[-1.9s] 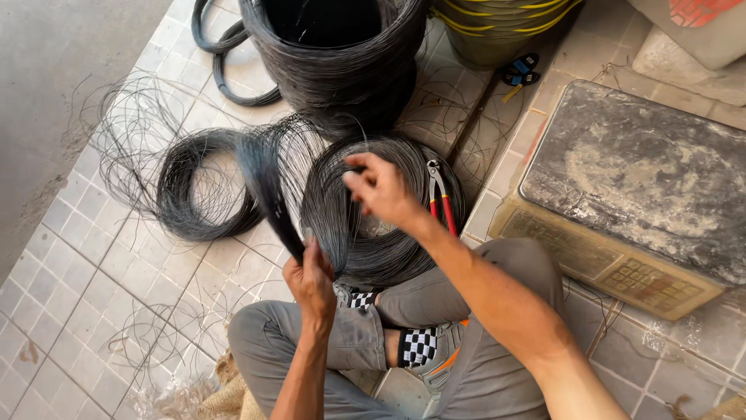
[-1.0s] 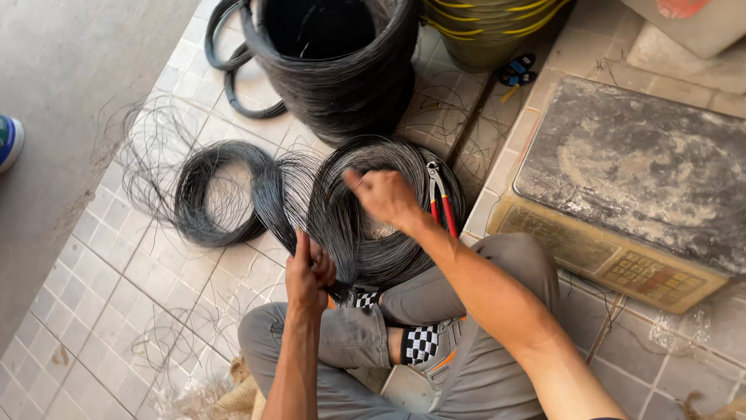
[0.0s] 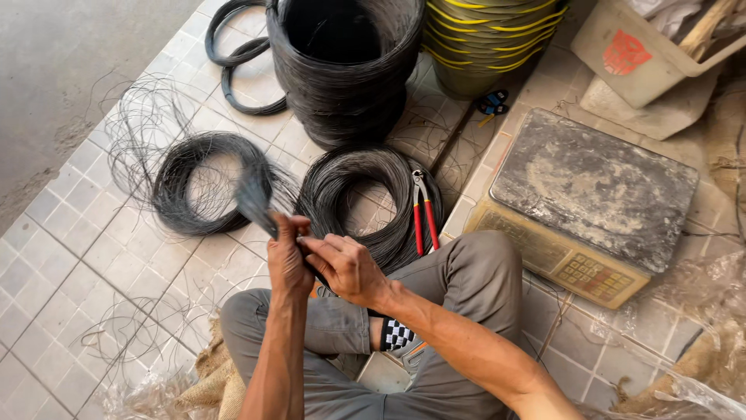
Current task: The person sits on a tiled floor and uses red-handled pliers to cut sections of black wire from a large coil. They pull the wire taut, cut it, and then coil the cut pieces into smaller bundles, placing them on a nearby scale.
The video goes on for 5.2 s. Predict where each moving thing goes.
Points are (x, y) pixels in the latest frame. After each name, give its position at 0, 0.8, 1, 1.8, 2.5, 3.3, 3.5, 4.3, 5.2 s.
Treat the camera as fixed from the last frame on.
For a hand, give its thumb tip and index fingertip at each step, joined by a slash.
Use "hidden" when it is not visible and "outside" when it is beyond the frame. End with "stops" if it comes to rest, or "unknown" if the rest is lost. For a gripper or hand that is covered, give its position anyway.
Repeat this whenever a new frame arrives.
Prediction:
red-handled pliers: (423, 210) (423, 210) (423, 210) (423, 210) (423, 210) (423, 202) (420, 205) (419, 155) (374, 222)
small black wire bundle: (270, 216) (221, 207) (199, 184) (305, 200) (288, 214) (238, 187) (242, 179) (246, 186) (261, 179)
left hand: (279, 212)/(304, 219) (220, 237)/(239, 272) (203, 242)/(222, 278) (327, 207)/(330, 226) (290, 203)/(306, 207) (244, 215)/(264, 242) (245, 216)/(263, 242) (260, 220)/(276, 246) (278, 203)/(297, 234)
right hand: (306, 255)/(298, 240) (359, 218)/(365, 237) (380, 206)/(394, 202) (325, 259)/(328, 201) (338, 226)/(324, 217) (421, 216)/(430, 200) (408, 223)/(429, 208) (402, 196)/(410, 192) (380, 244)/(364, 226)

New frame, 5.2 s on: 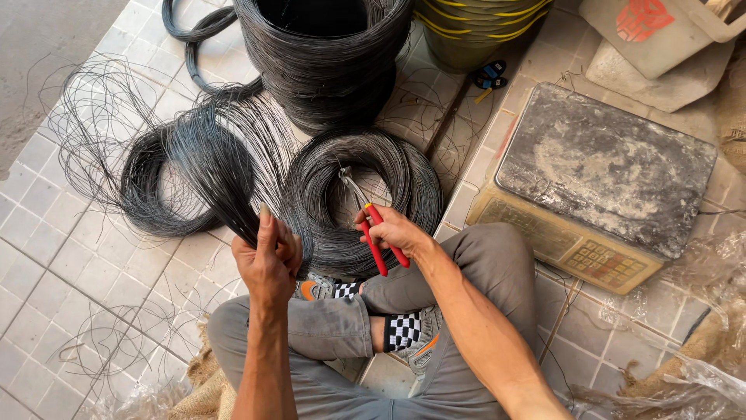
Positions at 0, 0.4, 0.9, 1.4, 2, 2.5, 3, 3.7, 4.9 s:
red-handled pliers: (369, 216) (365, 217) (380, 207) (415, 204) stops
small black wire bundle: (239, 187) (244, 172) (267, 157) (273, 155) (443, 121) (597, 172) (599, 169) (620, 171) (620, 171)
left hand: (262, 210)/(286, 244) (274, 189)/(291, 224) (286, 178)/(302, 211) (335, 223)/(325, 254) (441, 247)/(434, 242) (542, 234)/(529, 228) (563, 255)/(545, 224) (405, 182)/(396, 195) (375, 231)/(365, 233)
right hand: (377, 240)/(358, 220) (363, 233)/(359, 223) (369, 207)/(374, 203) (372, 168)/(356, 164) (565, 147)/(540, 198) (663, 208)/(641, 231) (654, 219)/(648, 248) (620, 156)/(633, 155) (408, 195)/(411, 174)

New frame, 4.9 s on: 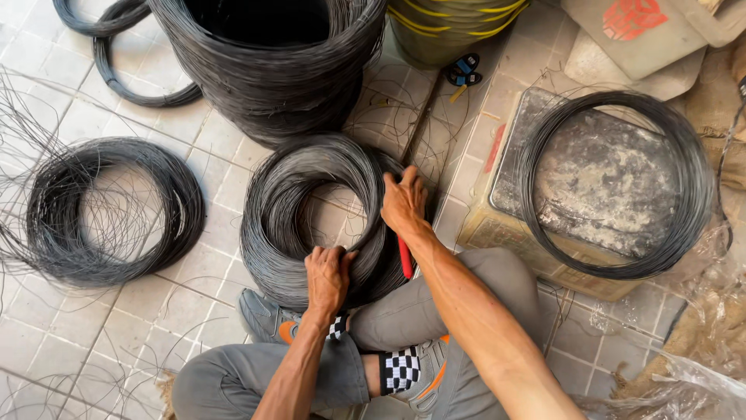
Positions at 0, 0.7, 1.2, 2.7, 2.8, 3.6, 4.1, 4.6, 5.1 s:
red-handled pliers: (403, 245) (403, 245) (403, 245) (403, 245) (403, 245) (400, 206) (414, 192) (388, 219) (439, 174)
small black wire bundle: (317, 216) (312, 209) (309, 198) (289, 177) (267, 176) (220, 182) (168, 171) (167, 170) (140, 176)
left hand: (356, 253)/(345, 256) (361, 265)/(339, 259) (365, 253)/(351, 265) (322, 261)/(325, 275) (313, 260)/(318, 279) (276, 273)/(299, 292) (264, 283)/(280, 294) (261, 281)/(272, 289) (249, 289)/(265, 299)
right hand: (387, 208)/(389, 184) (358, 199)/(359, 182) (331, 189)/(324, 191) (384, 194)/(392, 203) (386, 216)/(388, 221) (387, 182)/(387, 167) (401, 166)/(396, 143) (373, 203)/(363, 170) (437, 149)/(451, 125)

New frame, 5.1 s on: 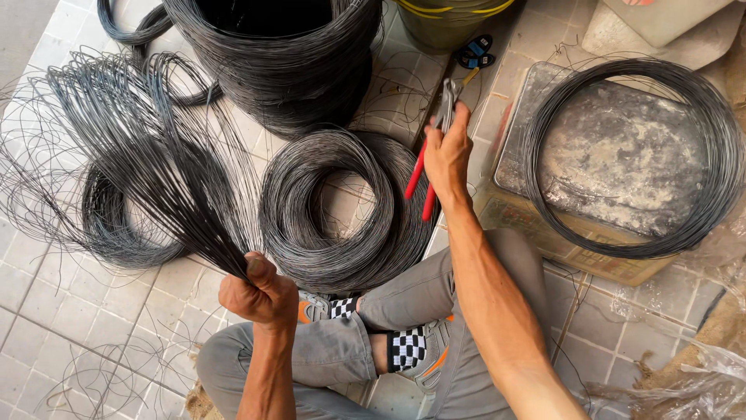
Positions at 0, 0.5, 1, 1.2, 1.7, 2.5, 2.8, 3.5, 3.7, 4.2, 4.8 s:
red-handled pliers: (434, 149) (348, 250) (387, 170) (429, 174) (385, 202) (373, 198) (375, 194) (374, 198) (383, 199) (405, 191) (405, 191)
small black wire bundle: (157, 157) (157, 151) (176, 162) (171, 158) (183, 159) (190, 159) (192, 158) (199, 158) (201, 159) (203, 158) (412, 166)
left hand: (255, 261)/(273, 272) (249, 264)/(275, 277) (262, 265)/(279, 279) (262, 262)/(281, 275) (266, 258)/(283, 269) (265, 256)/(278, 266) (265, 255)/(279, 271) (273, 257)/(282, 270) (272, 257)/(282, 270) (280, 259)/(287, 274) (433, 302)/(400, 294)
right hand: (439, 128)/(452, 104) (333, 241)/(319, 219) (388, 160)/(384, 129) (415, 159)/(407, 138) (391, 206)/(392, 162) (376, 208)/(352, 173) (371, 197)/(355, 173) (355, 170)/(354, 181) (350, 164)/(365, 184) (358, 156)/(380, 136) (522, 161)/(522, 169)

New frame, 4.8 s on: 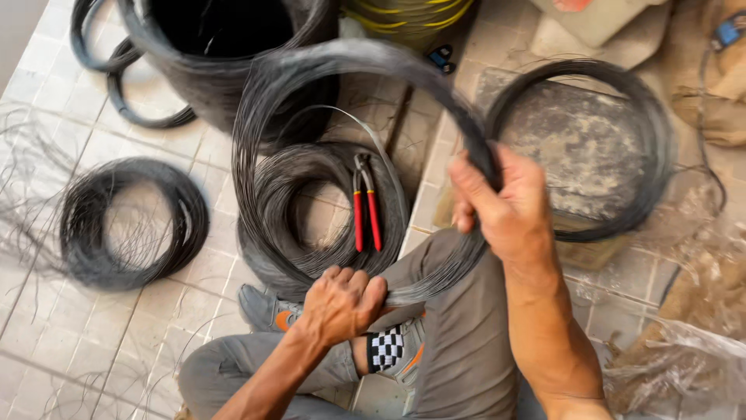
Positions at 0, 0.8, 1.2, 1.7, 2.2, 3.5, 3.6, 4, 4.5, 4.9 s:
small black wire bundle: (577, 152) (577, 152) (577, 152) (577, 152) (577, 152) (577, 152) (577, 152) (577, 150) (592, 148) (557, 118)
small black wire bundle: (361, 173) (589, 142) (588, 143) (588, 143) (588, 143) (588, 143) (588, 143) (582, 147) (595, 147) (564, 120)
left hand: (398, 301)/(368, 296) (521, 236)/(502, 202) (514, 150)/(513, 139) (444, 146)/(433, 142) (373, 174)/(365, 173) (348, 268)/(332, 255) (356, 263)/(334, 247) (445, 181)/(438, 191) (452, 162)/(468, 189) (467, 189)/(475, 207)
right hand: (453, 162)/(456, 169) (659, 190)/(659, 206) (652, 194)/(688, 199) (676, 197)/(725, 195) (578, 188)/(608, 168) (382, 143)/(400, 122) (438, 119)/(471, 88) (469, 196)/(497, 169) (500, 173)/(515, 172) (605, 152)/(570, 167)

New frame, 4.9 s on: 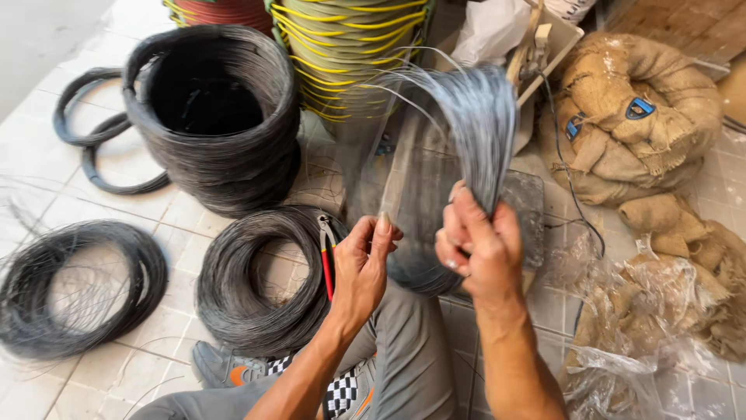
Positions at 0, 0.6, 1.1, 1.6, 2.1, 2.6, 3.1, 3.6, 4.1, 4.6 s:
small black wire bundle: (443, 175) (216, 235) (232, 266) (218, 270) (161, 274) (191, 266) (171, 261) (216, 292) (254, 282) (260, 282)
small black wire bundle: (443, 175) (218, 235) (233, 265) (219, 270) (162, 274) (191, 265) (171, 261) (216, 292) (254, 282) (260, 282)
left hand: (387, 222)/(397, 238) (280, 336)/(258, 262) (332, 361)/(319, 355) (228, 353)/(210, 393) (165, 354)/(175, 375) (203, 348)/(170, 395) (229, 305)/(202, 353) (250, 326)/(216, 348) (240, 314)/(199, 333) (267, 307)/(257, 231)
right hand: (465, 192)/(449, 204) (263, 258)/(256, 270) (242, 264)/(259, 289) (266, 284)/(260, 251) (284, 287)/(260, 281) (303, 262)/(292, 249) (425, 360)/(394, 356) (236, 258)/(231, 255) (298, 275)/(304, 257) (278, 277)/(280, 263)

